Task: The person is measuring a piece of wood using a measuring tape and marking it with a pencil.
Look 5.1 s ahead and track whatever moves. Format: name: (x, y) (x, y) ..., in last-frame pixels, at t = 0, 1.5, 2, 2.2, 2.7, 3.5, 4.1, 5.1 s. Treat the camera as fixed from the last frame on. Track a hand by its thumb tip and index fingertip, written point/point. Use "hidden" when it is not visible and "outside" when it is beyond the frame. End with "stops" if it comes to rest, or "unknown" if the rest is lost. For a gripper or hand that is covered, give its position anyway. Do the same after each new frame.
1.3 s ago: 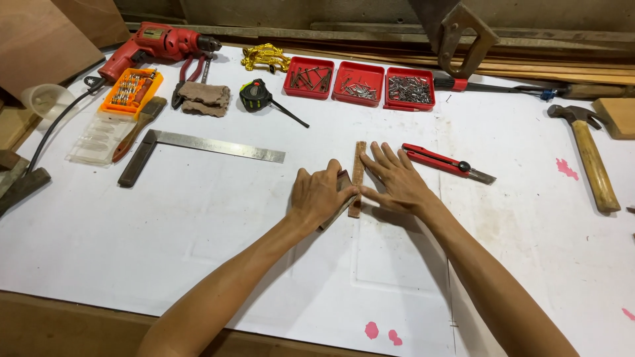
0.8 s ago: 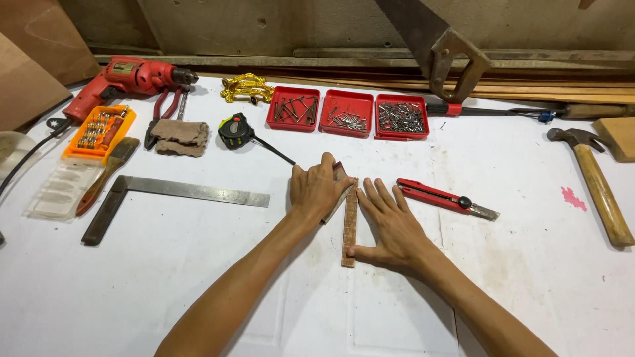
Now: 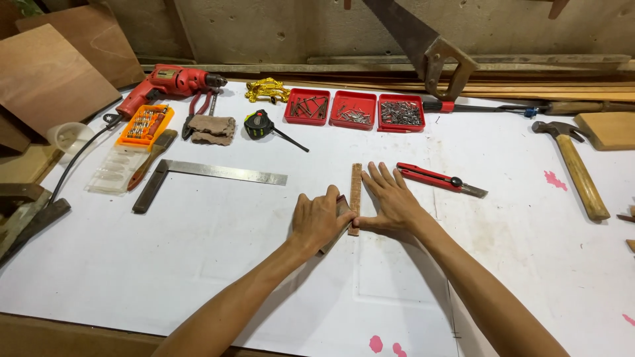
small flat wood strip: (355, 199) (353, 202) (355, 204) (355, 204) (359, 187) (389, 198) (385, 206) (379, 201)
folded sandpaper sheet: (333, 220) (318, 213) (311, 225) (295, 214) stops
left hand: (355, 218)/(337, 205) (318, 197)/(313, 190) (321, 214)/(313, 196) (349, 213)/(334, 203) (353, 204)/(348, 211) (364, 207)/(369, 194) (361, 211)/(362, 207) (251, 170)/(238, 143)
right hand: (354, 229)/(364, 172) (342, 232)/(344, 194) (342, 228)/(337, 202) (372, 210)/(360, 194) (378, 211)/(361, 186) (415, 201)/(415, 192) (411, 213)/(414, 214) (269, 168)/(266, 143)

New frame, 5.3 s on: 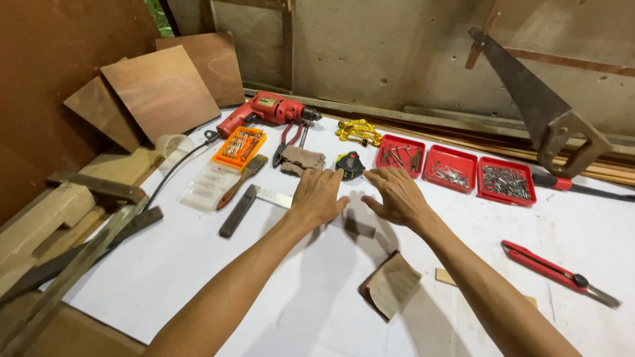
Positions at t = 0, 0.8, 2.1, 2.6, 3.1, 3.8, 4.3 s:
black and yellow tape measure: (348, 166) (348, 168) (455, 245) (518, 283) (488, 281) (464, 276) (436, 264)
left hand: (348, 201)/(338, 174) (345, 178)/(340, 149) (449, 230)/(493, 249) (598, 302)/(565, 299) (545, 303)/(529, 297) (502, 290)/(483, 286) (464, 276)/(448, 270)
right hand: (364, 199)/(368, 172) (350, 178)/(352, 148) (476, 291)/(499, 245) (576, 298)/(556, 291) (582, 305)/(577, 306) (550, 305)/(551, 307) (544, 303)/(544, 305)

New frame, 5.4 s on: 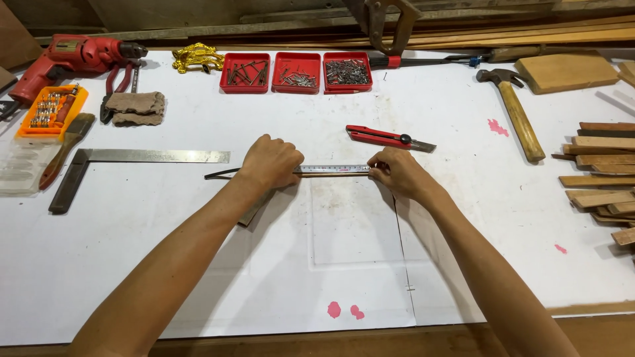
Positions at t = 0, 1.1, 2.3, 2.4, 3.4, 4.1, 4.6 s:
black and yellow tape measure: (290, 169) (271, 154) (271, 154) (271, 154) (261, 157) stops
red pencil: (342, 92) (342, 92) (341, 94) (340, 104) (344, 156) (341, 163) (341, 161)
left hand: (291, 180)/(282, 171) (328, 85)/(317, 86) (322, 94)/(311, 89) (319, 115)/(308, 111) (302, 161)/(305, 170) (307, 154)/(303, 164) (306, 158)/(305, 166)
right hand: (369, 174)/(371, 167) (350, 85)/(352, 78) (355, 93)/(352, 88) (352, 107)/(350, 103) (328, 163)/(330, 162) stops

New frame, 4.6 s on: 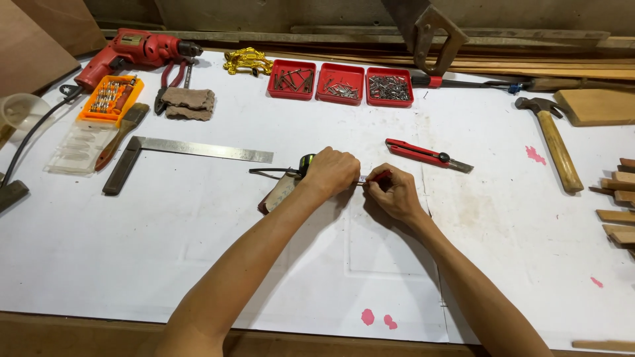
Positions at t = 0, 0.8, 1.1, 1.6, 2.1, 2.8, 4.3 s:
black and yellow tape measure: (308, 164) (308, 166) (307, 161) (320, 167) (323, 170) (325, 158) (447, 166)
red pencil: (379, 178) (376, 180) (368, 197) stops
left hand: (349, 171)/(347, 178) (346, 176)/(347, 183) (341, 175)/(349, 174) (323, 178)/(322, 164) (339, 181)/(332, 170) (335, 165)/(340, 157) (455, 182)/(466, 152)
right hand: (371, 182)/(371, 179) (376, 195)/(369, 179) (378, 210)/(379, 201) (378, 179)/(376, 174) (376, 184)/(380, 179) (394, 168)/(398, 170) (459, 168)/(460, 164)

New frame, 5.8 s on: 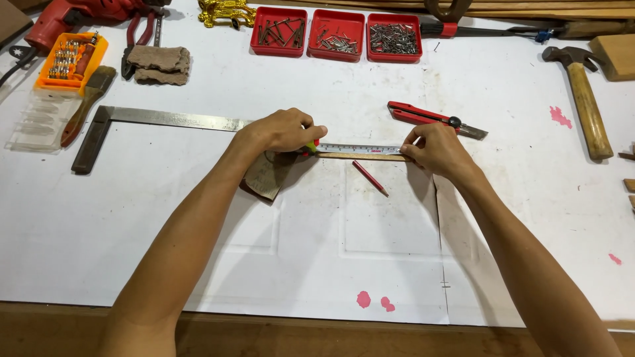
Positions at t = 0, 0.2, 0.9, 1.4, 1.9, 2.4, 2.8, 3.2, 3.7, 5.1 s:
red pencil: (370, 178) (370, 178) (370, 178) (370, 178) (370, 178) (360, 180) (377, 142) (374, 145) (373, 145) (335, 196)
left hand: (323, 134)/(308, 141) (324, 134)/(311, 141) (323, 134)/(312, 142) (322, 134)/(313, 140) (324, 139)/(315, 147) (324, 139)/(309, 153) (324, 139)/(314, 151) (324, 140)/(315, 152) (325, 141)/(315, 152) (313, 156)/(317, 146)
right hand: (403, 149)/(407, 150) (404, 150)/(408, 151) (405, 148)/(407, 154) (405, 146)/(408, 154) (402, 146)/(405, 149) (370, 194)/(379, 191) (361, 149)/(362, 148) (358, 152)/(359, 150) (356, 151)/(357, 149) (402, 150)/(405, 149)

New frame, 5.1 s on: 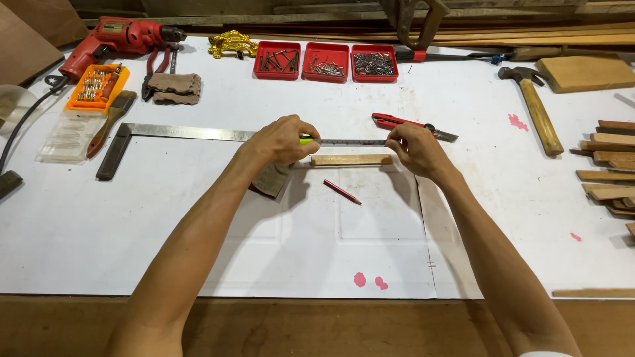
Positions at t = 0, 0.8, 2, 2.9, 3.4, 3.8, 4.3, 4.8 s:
black and yellow tape measure: (305, 141) (474, 157) (499, 155) (455, 166) stops
steel try square with dark handle: (177, 132) (177, 132) (177, 132) (177, 132) (177, 132) (157, 126) (153, 113) (231, 109)
left hand: (312, 149)/(316, 143) (476, 177)/(472, 147) (433, 167)/(439, 149) (171, 181)/(156, 171) (102, 147)/(85, 146) (96, 134)/(82, 132) (72, 132)/(47, 117) (187, 147)/(174, 134)
right hand: (387, 145)/(390, 145) (481, 151)/(481, 144) (473, 160)/(479, 131) (204, 163)/(186, 139) (130, 141)/(128, 119) (137, 125)/(132, 117) (118, 118)/(108, 101) (218, 111)/(221, 102)

